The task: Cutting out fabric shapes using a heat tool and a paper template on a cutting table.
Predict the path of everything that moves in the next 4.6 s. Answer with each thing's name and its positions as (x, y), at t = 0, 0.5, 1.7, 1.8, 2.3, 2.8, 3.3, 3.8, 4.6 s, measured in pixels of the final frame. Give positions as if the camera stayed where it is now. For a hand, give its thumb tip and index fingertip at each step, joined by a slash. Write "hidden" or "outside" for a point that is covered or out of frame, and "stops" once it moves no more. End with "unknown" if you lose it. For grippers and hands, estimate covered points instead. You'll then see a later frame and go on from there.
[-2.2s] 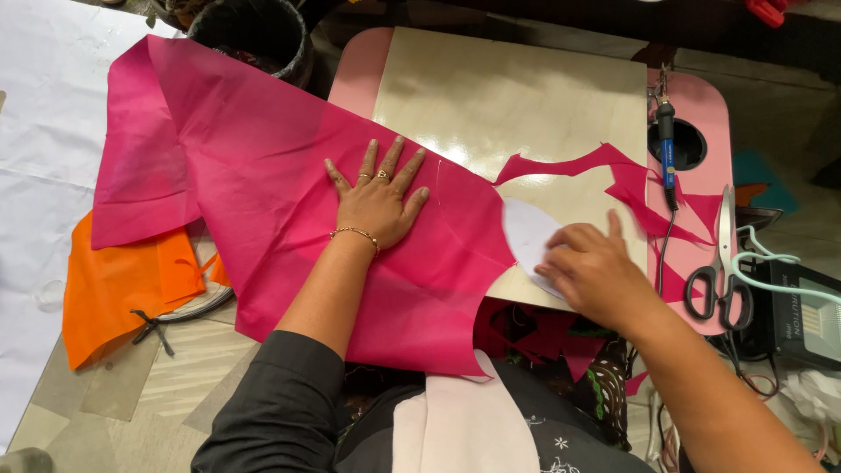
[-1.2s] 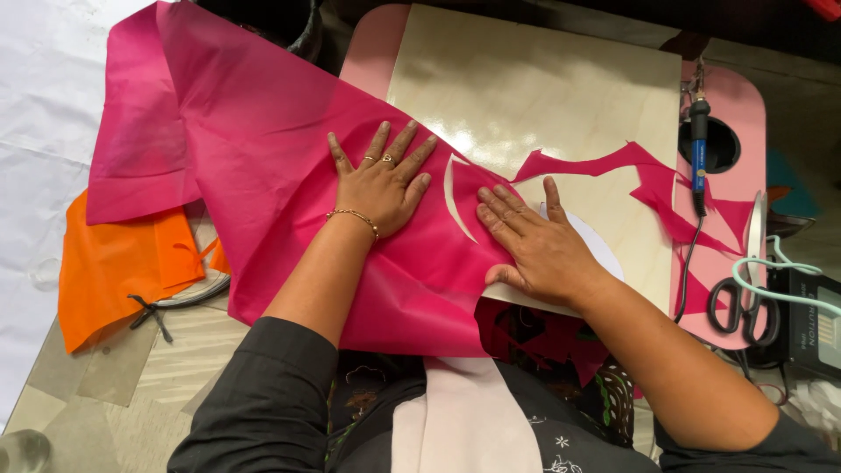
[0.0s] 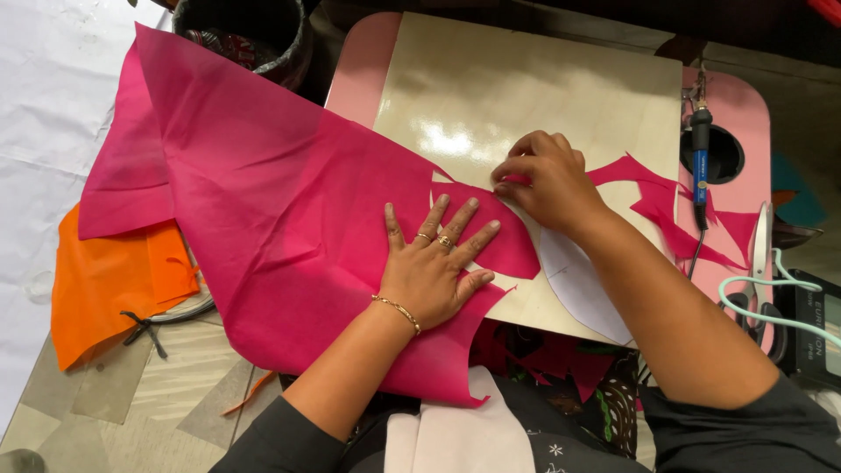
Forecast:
white paper petal template: (578, 281) (578, 281) (578, 281) (578, 281) (578, 281) (584, 307) (531, 196) (451, 206) (503, 218)
jagged pink fabric scrap strip: (602, 173) (599, 166) (585, 162) stops
pink fabric petal: (489, 231) (488, 228) (481, 236) (482, 235) (479, 238) (477, 231) (477, 230) (450, 237) (476, 192)
left hand: (494, 275)/(498, 227) (492, 274)/(495, 226) (490, 286)/(453, 213) (490, 287)/(453, 214) (485, 281)/(454, 215) (462, 254)/(437, 200) (460, 267)/(435, 204) (459, 271)/(423, 200) (485, 259)/(463, 199)
right hand: (496, 191)/(498, 179) (496, 163)/(502, 167) (444, 170)/(451, 163) (446, 169)/(452, 163) (488, 182)/(489, 166) (588, 359)/(592, 307) (553, 228)/(550, 213) (484, 247)/(473, 232) (580, 203)/(567, 189)

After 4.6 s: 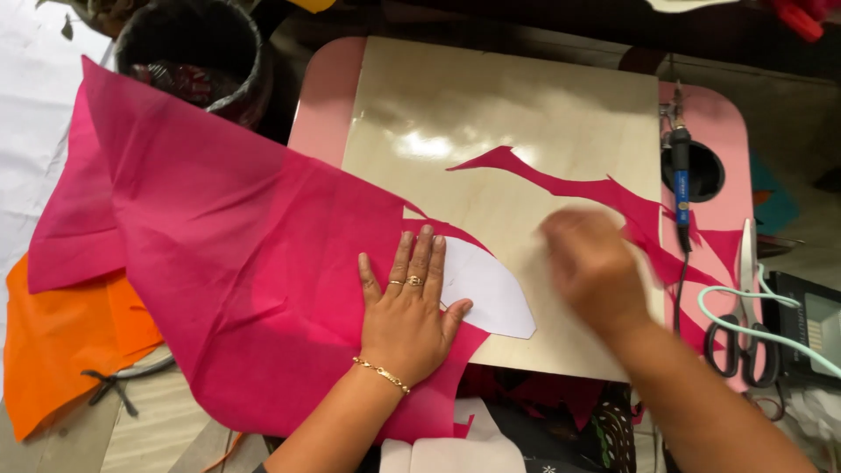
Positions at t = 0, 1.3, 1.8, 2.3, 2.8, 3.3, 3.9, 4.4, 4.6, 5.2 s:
white paper petal template: (482, 286) (472, 288) (468, 288) (466, 287) stops
blue and black soldering iron: (681, 171) (590, 220) (515, 239) (507, 236) stops
right hand: (563, 239)/(548, 226) (610, 244)/(600, 223) (521, 248)/(532, 243) (516, 242)/(524, 240) (513, 237)/(518, 231) (515, 234)/(517, 233) (517, 233)/(519, 232) (520, 231)/(522, 233) (522, 232)/(525, 233) (527, 233)/(528, 235)

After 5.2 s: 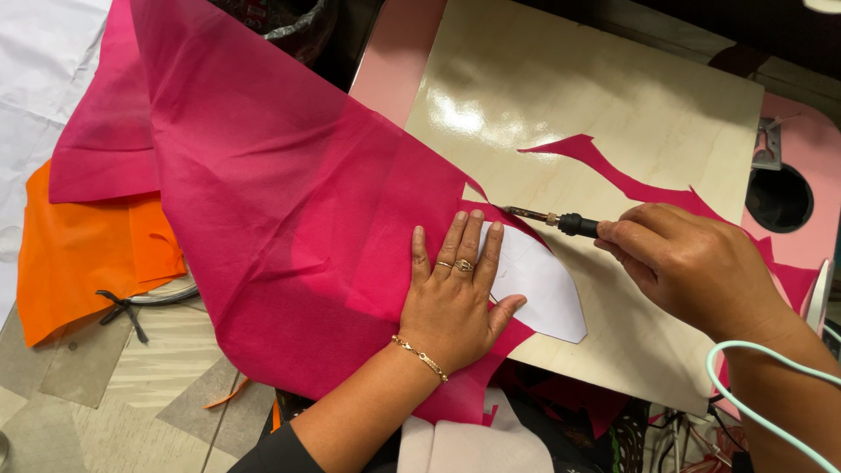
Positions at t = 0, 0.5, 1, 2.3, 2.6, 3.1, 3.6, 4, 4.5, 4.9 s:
large pink fabric sheet: (282, 209) (282, 209) (282, 209) (282, 209) (282, 209) (282, 209) (279, 215) (280, 211) (279, 202) (309, 163)
white paper petal template: (535, 280) (536, 280) (536, 280) (546, 286) (545, 286) (541, 290) (525, 277) (528, 286) (549, 283) outside
blue and black soldering iron: (595, 230) (602, 233) (614, 236) (830, 184) (788, 166) (775, 177) (766, 193) stops
pink fabric petal: (510, 221) (511, 219) (512, 219) (525, 221) (524, 223) (514, 228) (497, 224) (481, 239) (500, 231) outside
left hand: (525, 298)/(498, 225) (525, 298)/(499, 225) (524, 296)/(499, 225) (526, 298)/(515, 230) (524, 300)/(503, 228) (512, 292)/(493, 234) (474, 262)/(466, 212) (465, 253)/(442, 195) (470, 248)/(452, 190) (533, 193)/(513, 134)
right hand: (610, 234)/(610, 236) (618, 237)/(618, 239) (627, 246)/(629, 239) (835, 211)/outside (789, 188)/(802, 172) (757, 215)/(791, 187) (534, 300)/(579, 248) (534, 310)/(560, 273) (558, 290)/(558, 247) outside

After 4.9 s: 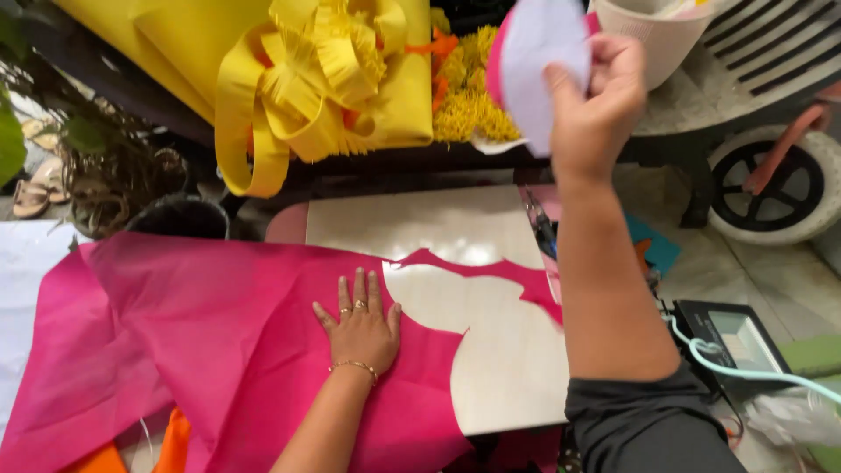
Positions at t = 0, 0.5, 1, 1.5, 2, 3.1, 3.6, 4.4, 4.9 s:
large pink fabric sheet: (243, 352) (249, 323) (252, 339) (251, 367) (284, 322) (274, 301) (276, 309) stops
white paper petal template: (541, 66) (580, 34) (531, 73) (497, 335) (531, 367) (441, 304) (436, 325) stops
pink fabric petal: (497, 68) (551, 49) hidden hidden hidden hidden hidden hidden hidden
left hand: (396, 305)/(371, 274) (399, 290)/(373, 259) (396, 289)/(373, 271) (384, 363)/(365, 319) (394, 314)/(376, 275) (423, 374)/(402, 330) (424, 371)/(427, 340) (445, 366)/(432, 319) (442, 362)/(431, 317)
right hand: (550, 66)/(585, 49) (586, 30)/(599, 28) (549, 49)/(576, 48) (510, 334)/(507, 320) (547, 385)/(543, 364) (462, 321)/(466, 304) (473, 329)/(470, 319) (482, 350)/(484, 338) (480, 349)/(482, 337)

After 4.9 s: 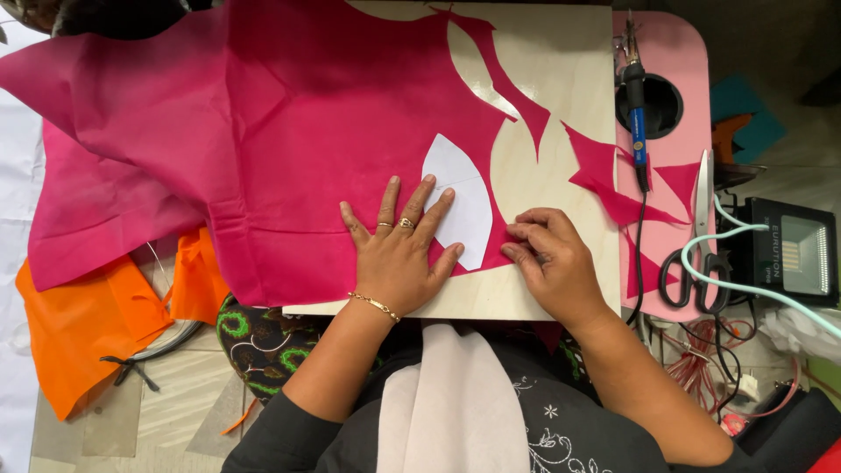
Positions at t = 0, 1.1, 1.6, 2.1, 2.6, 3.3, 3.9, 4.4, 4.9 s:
blue and black soldering iron: (636, 110) (634, 106) (642, 102) (658, 137) (643, 190) (603, 241) (599, 219) (581, 207) (575, 203)
left hand: (454, 249)/(450, 195) (464, 246)/(455, 184) (465, 246)/(453, 185) (468, 246)/(459, 187) (472, 252)/(467, 192) (481, 251)/(460, 190) (484, 251)/(462, 177) (485, 249)/(462, 174) (488, 250)/(458, 171)
right hand: (504, 242)/(509, 229) (630, 140)/(653, 129) (644, 135)/(653, 122) (663, 171)/(656, 162) (668, 255)/(661, 210) (643, 295)/(633, 260) (599, 236)/(615, 223) (570, 219)/(592, 217) (567, 215)/(581, 207)

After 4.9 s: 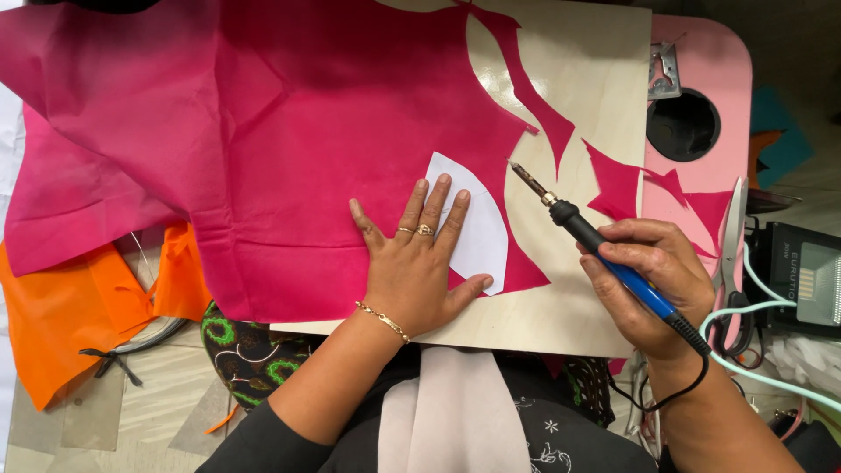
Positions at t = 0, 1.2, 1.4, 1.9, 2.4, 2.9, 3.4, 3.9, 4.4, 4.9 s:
blue and black soldering iron: (598, 246) (575, 247) (573, 245) (551, 214) (531, 189) (524, 189) (526, 187) (533, 191) stops
left hand: (493, 280)/(466, 192) (489, 273)/(463, 187) (488, 274)/(462, 187) (491, 281)/(445, 177) stops
right hand: (586, 256)/(604, 251) (567, 258)/(583, 252) (567, 258)/(583, 253) (546, 230)/(556, 220) (527, 210)/(532, 195) (523, 209)/(525, 195) (526, 207)/(529, 193) (534, 211)/(537, 197) stops

